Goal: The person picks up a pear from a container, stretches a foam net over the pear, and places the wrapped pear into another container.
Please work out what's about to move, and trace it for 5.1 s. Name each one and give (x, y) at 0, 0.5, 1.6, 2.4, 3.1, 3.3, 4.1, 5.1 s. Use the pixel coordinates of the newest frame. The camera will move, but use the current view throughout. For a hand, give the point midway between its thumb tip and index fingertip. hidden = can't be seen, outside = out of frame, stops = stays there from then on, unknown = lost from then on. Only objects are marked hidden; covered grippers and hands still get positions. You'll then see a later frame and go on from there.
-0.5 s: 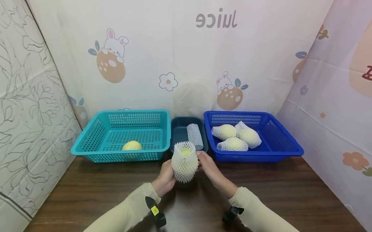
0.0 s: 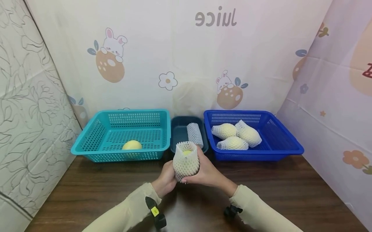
yellow pear in white foam net: (186, 163) (186, 162) (232, 114) (258, 125) (258, 141) (259, 141) (262, 141) (270, 142)
left hand: (187, 157) (187, 156) (169, 141) (170, 150) stops
right hand: (191, 162) (191, 161) (237, 117) (266, 127) (266, 143) (266, 142) (265, 140) (223, 151)

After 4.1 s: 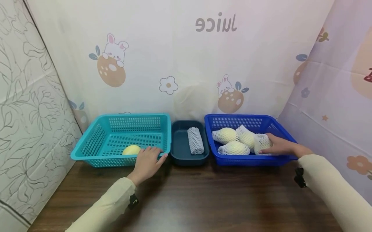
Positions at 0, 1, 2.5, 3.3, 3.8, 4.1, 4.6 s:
yellow pear in white foam net: (263, 145) (271, 146) stops
yellow pear: (131, 151) (131, 151) hidden (135, 150) (135, 150) (136, 147) (138, 138)
left hand: (170, 154) (170, 155) (157, 144) (142, 150) (141, 151) (143, 149) (146, 139)
right hand: (267, 144) (224, 155) (224, 158) stops

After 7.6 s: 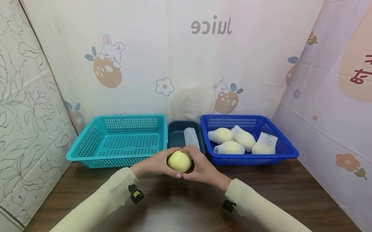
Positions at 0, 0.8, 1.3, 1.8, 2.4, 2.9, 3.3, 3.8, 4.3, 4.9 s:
yellow pear: (179, 162) (183, 170) (184, 174) (184, 176) stops
white foam net sleeve: (191, 138) (191, 138) (191, 138) (191, 138) (191, 138) (192, 142) (190, 139) (190, 138) (185, 136) (191, 129)
left hand: (189, 163) (191, 172) (191, 177) stops
right hand: (185, 164) (190, 171) (192, 175) (192, 178) (196, 151) (190, 138) (191, 143) (191, 145) (190, 132) (202, 122)

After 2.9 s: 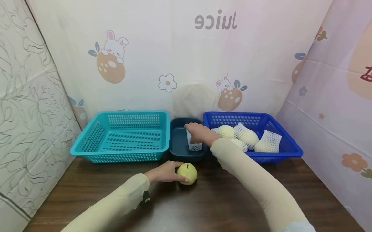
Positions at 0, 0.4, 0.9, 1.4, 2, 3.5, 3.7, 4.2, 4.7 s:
white foam net sleeve: (194, 140) (192, 136) (193, 136) (188, 133) (193, 126) (199, 145) (196, 146) (189, 147) (186, 145)
left hand: (194, 176) (193, 175) (194, 176) (194, 176) (194, 176) (186, 151) (187, 150) (184, 142) (183, 140)
right hand: (192, 136) (193, 140) (193, 142) (193, 130) (204, 119) (212, 136) (208, 135) (198, 138) (194, 142)

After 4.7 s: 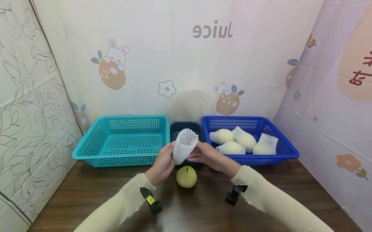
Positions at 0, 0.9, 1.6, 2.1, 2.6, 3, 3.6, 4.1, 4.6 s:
yellow pear: (187, 177) (187, 177) (187, 177) (187, 177) (187, 177) (187, 176) (186, 176) (185, 167) (183, 163)
white foam net sleeve: (185, 146) (176, 149) (186, 159) (186, 168) (188, 173) (188, 173) (186, 171) (184, 161) (183, 158)
left hand: (182, 142) (183, 146) (185, 153) (183, 163) (183, 167) (182, 169) (182, 170) (182, 161) (184, 157)
right hand: (193, 144) (191, 144) (194, 155) (197, 164) (200, 168) (202, 170) (200, 170) (197, 161) (194, 158)

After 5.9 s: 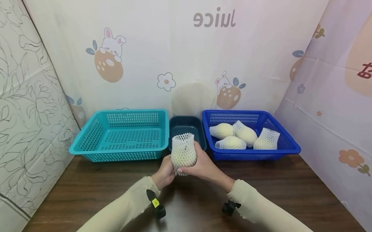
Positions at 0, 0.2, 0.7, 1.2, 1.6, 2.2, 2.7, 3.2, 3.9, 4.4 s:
yellow pear: (184, 157) (182, 157) (185, 150) (208, 121) (228, 112) (239, 125) (239, 130) (240, 130) (244, 133) (247, 135)
white foam net sleeve: (184, 153) (182, 153) (184, 146) (207, 118) (227, 109) (237, 122) (238, 128) (238, 128) (243, 131) (246, 133)
right hand: (188, 154) (186, 154) (189, 148) (213, 122) (234, 114) (248, 126) (248, 131) (248, 130) (251, 133) (254, 136)

